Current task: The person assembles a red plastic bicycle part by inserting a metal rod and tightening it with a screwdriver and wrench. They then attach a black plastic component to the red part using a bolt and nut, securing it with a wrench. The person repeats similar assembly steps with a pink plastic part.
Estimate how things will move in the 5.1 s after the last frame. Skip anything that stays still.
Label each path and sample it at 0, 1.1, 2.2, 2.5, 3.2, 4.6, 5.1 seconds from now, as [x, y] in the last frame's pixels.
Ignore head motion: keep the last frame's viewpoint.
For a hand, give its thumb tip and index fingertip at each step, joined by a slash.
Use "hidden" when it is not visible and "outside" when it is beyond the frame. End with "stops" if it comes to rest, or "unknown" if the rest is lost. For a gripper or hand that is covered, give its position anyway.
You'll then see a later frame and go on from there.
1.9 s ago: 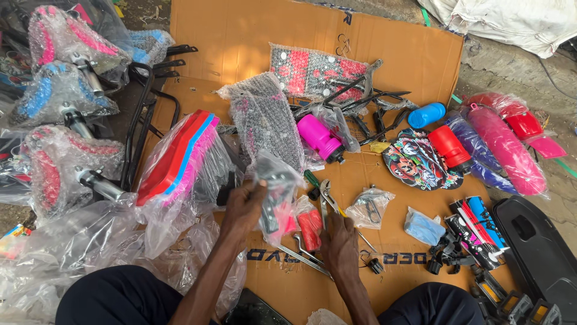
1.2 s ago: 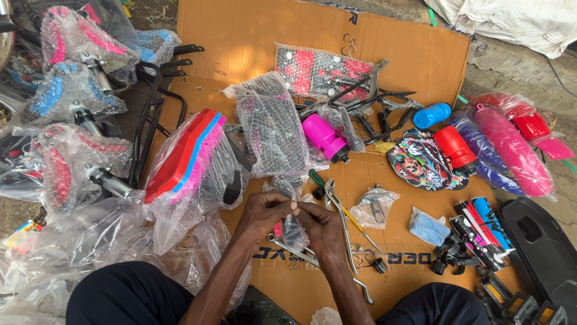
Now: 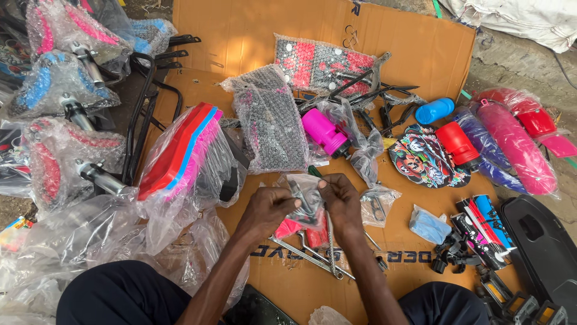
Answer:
red-rimmed black basket: [183, 155] [183, 155] [183, 155] [183, 155] [183, 155] [183, 155] [212, 145]
blue-rimmed basket in plastic: [193, 146] [193, 146] [193, 146] [193, 146] [193, 146] [193, 146] [220, 144]
pink-rimmed basket in plastic: [208, 160] [208, 160] [208, 160] [208, 160] [208, 160] [208, 160] [233, 153]
small clear hardware bag: [304, 199] [267, 184] [288, 203] [299, 207] [298, 206] hidden [239, 244]
bagged red handlebar grips: [316, 231] [301, 213] [356, 187] stops
left hand: [297, 201]/[291, 207] [275, 189]/[267, 190] [297, 202]/[296, 211] [303, 212]/[300, 214] [281, 205]/[281, 196] [238, 152]/[224, 129] [211, 153]/[206, 141]
right hand: [321, 183]/[321, 183] [304, 224]/[313, 221] [300, 208]/[300, 209] [316, 201]/[318, 197] [318, 220]/[315, 195] [247, 270]/[228, 254] [271, 239]/[251, 222]

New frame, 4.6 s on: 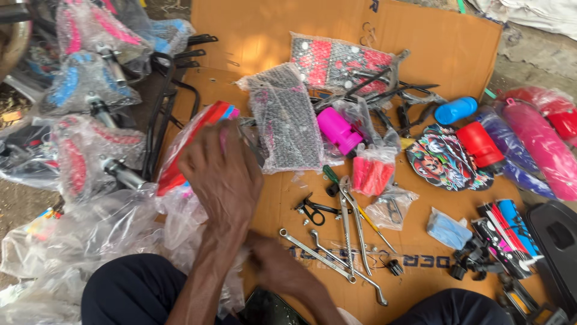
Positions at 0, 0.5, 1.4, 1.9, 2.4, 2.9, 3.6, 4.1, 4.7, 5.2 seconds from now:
red-rimmed black basket: [194, 140] [221, 140] [237, 112] [218, 135] [237, 153] [227, 146] [252, 132] [230, 140] [206, 153] [243, 179]
blue-rimmed basket in plastic: [227, 112] [228, 140] [253, 115] [231, 135] [255, 151] [268, 140] [305, 138] [266, 136] [372, 39] [338, 78]
pink-rimmed basket in plastic: [242, 131] [241, 149] [330, 121] [426, 113] [414, 143] stops
clear plastic basket wrapper: hidden hidden hidden [232, 137] [243, 151] [210, 127] [236, 100] [223, 120] [237, 114] [277, 120]
left hand: [244, 148]/[230, 125] [218, 149]/[213, 137] [228, 140]/[210, 132] [205, 145]/[200, 137] [234, 155]/[234, 148] [263, 163]/[256, 162] [286, 183]/[278, 171] [269, 160]/[264, 164] [177, 148]/[181, 127] [209, 157]/[222, 148]
right hand: [253, 265]/[234, 249] [277, 235]/[258, 218] [371, 101]/[371, 94] [397, 149]/[391, 145] [285, 170]/[283, 162] [259, 176]/[253, 179] [326, 137]/[312, 132] [273, 187]/[272, 195] [363, 108]/[372, 109] [305, 147]/[310, 133]

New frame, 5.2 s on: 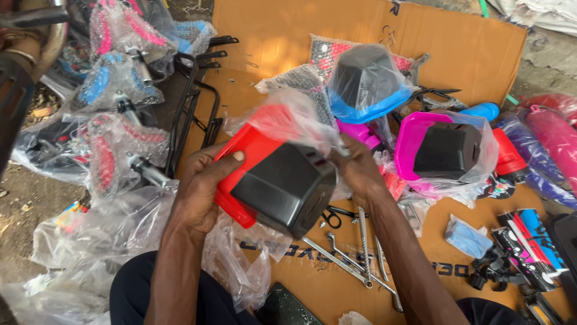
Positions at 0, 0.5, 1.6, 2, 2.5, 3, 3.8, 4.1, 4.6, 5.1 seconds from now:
red-rimmed black basket: [275, 176] [183, 111] [211, 167] [240, 183] [259, 169] [249, 184] stops
black mounting bracket with ring: [331, 217] [331, 217] [331, 217] [331, 217] [313, 204] [318, 206] stops
clear plastic basket wrapper: [298, 122] [248, 215] hidden hidden hidden hidden hidden hidden hidden hidden
left hand: [237, 155]/[249, 147] [122, 140]/[127, 123] [125, 123]/[165, 114] [189, 116]/[231, 136] [290, 201]/[275, 162] [287, 175]/[244, 135] [313, 220]/[310, 214] [310, 210]/[309, 217] stops
right hand: [325, 149]/[330, 136] [259, 240]/[260, 227] [222, 230]/[219, 218] [355, 213]/[355, 204] [310, 222]/[313, 216] [321, 220]/[321, 211] [325, 212]/[321, 213] [319, 219]/[317, 214] [322, 213]/[320, 210] [322, 216]/[321, 203]

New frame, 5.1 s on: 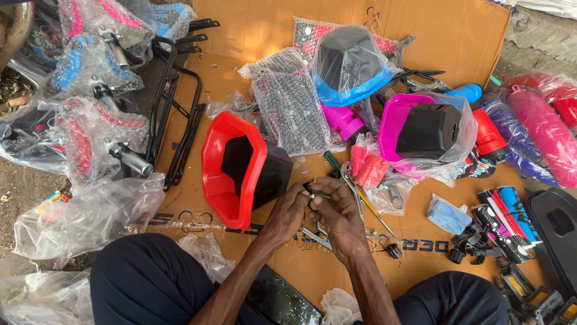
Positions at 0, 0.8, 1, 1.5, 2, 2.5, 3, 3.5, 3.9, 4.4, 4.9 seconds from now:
red-rimmed black basket: [243, 170] [243, 170] [243, 170] [243, 170] [277, 171] [267, 180] [270, 181] [279, 178] [280, 181] [307, 185] [324, 183]
small silver bolt: [312, 196] hidden hidden hidden hidden hidden hidden hidden [317, 192] [322, 211] [302, 204]
left hand: [303, 194]/[306, 202] [304, 196]/[308, 204] [313, 195]/[310, 204] [234, 172]/[231, 168] [262, 177]/[264, 174] [274, 179]/[278, 172] [282, 170]/[287, 172] [313, 190]/[312, 187] [310, 190]/[319, 190] [286, 204]/[231, 188] [291, 212]/[285, 200]
right hand: [317, 201]/[316, 189] [313, 203]/[307, 196] [318, 197]/[313, 195] [294, 200]/[293, 191] [239, 223]/[265, 180] [260, 222]/[302, 156] [271, 200]/[304, 162] [329, 191]/[348, 180] [313, 196]/[323, 197] [323, 217]/[324, 214] [302, 210]/[304, 202]

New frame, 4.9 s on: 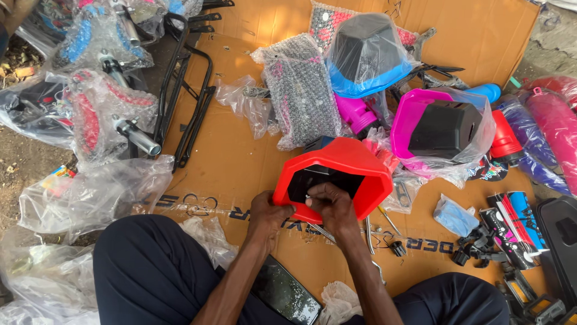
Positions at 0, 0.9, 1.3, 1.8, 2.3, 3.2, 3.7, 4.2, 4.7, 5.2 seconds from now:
red-rimmed black basket: [332, 179] [337, 187] [337, 189] [334, 187] [332, 187] [330, 188] [331, 189] [338, 189] [249, 146] [277, 151]
small silver bolt: [307, 198] [309, 192] [306, 193] [305, 192] [305, 192] [302, 196] [304, 195] [306, 194] [281, 185] [257, 177]
left hand: [296, 205]/[291, 193] [303, 205]/[298, 186] [304, 208]/[301, 190] [303, 205]/[299, 190] [303, 205]/[299, 190] [304, 208]/[300, 195] [306, 210]/[301, 196] [306, 207]/[303, 193] [247, 177]/[231, 173] [279, 193]/[268, 187]
right hand: [308, 203]/[310, 196] [312, 194]/[313, 192] [309, 195]/[312, 192] [310, 193]/[314, 190] [308, 196]/[312, 193] [307, 199]/[309, 195] [308, 202]/[312, 198] [311, 198]/[324, 195] [351, 207]/[349, 198] [351, 204]/[350, 201]

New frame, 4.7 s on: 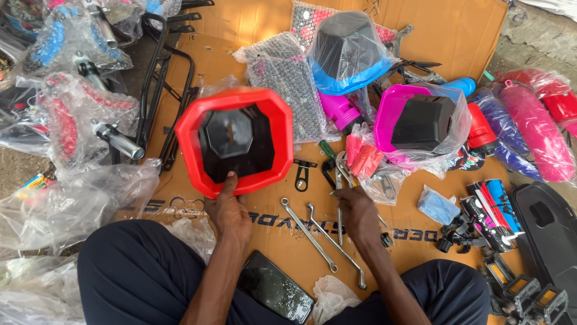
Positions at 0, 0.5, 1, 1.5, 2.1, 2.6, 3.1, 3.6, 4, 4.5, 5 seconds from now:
red-rimmed black basket: [234, 142] [263, 146] [255, 160] [255, 160] [255, 160] [255, 160] [255, 160] [253, 162] [249, 157] [246, 150] [264, 154]
small silver bolt: [269, 181] [245, 173] [244, 181] [244, 181] [244, 181] [244, 181] [244, 181] [243, 183] [237, 179] [233, 175] [233, 162]
small silver bolt with nut: hidden hidden [306, 198] [306, 194] [301, 189] [301, 197] [302, 200] [288, 211] hidden hidden hidden
left hand: [234, 174]/[218, 171] [268, 188]/[256, 183] [302, 199]/[301, 203] [304, 202]/[296, 197] [297, 188]/[301, 203] [296, 188]/[297, 197] [297, 193]/[296, 204] [279, 183]/[290, 200] [257, 188]/[264, 199] [254, 185]/[256, 194] [264, 178]/[258, 172]
right hand: [340, 199]/[337, 190] [340, 197]/[339, 194] [312, 201]/[311, 197] [309, 191]/[309, 201] [307, 191]/[297, 196] [305, 204]/[296, 195] [300, 210]/[293, 196] [323, 194]/[324, 193] [320, 200]/[321, 195] [292, 161]/[298, 160] [313, 185]/[326, 172]

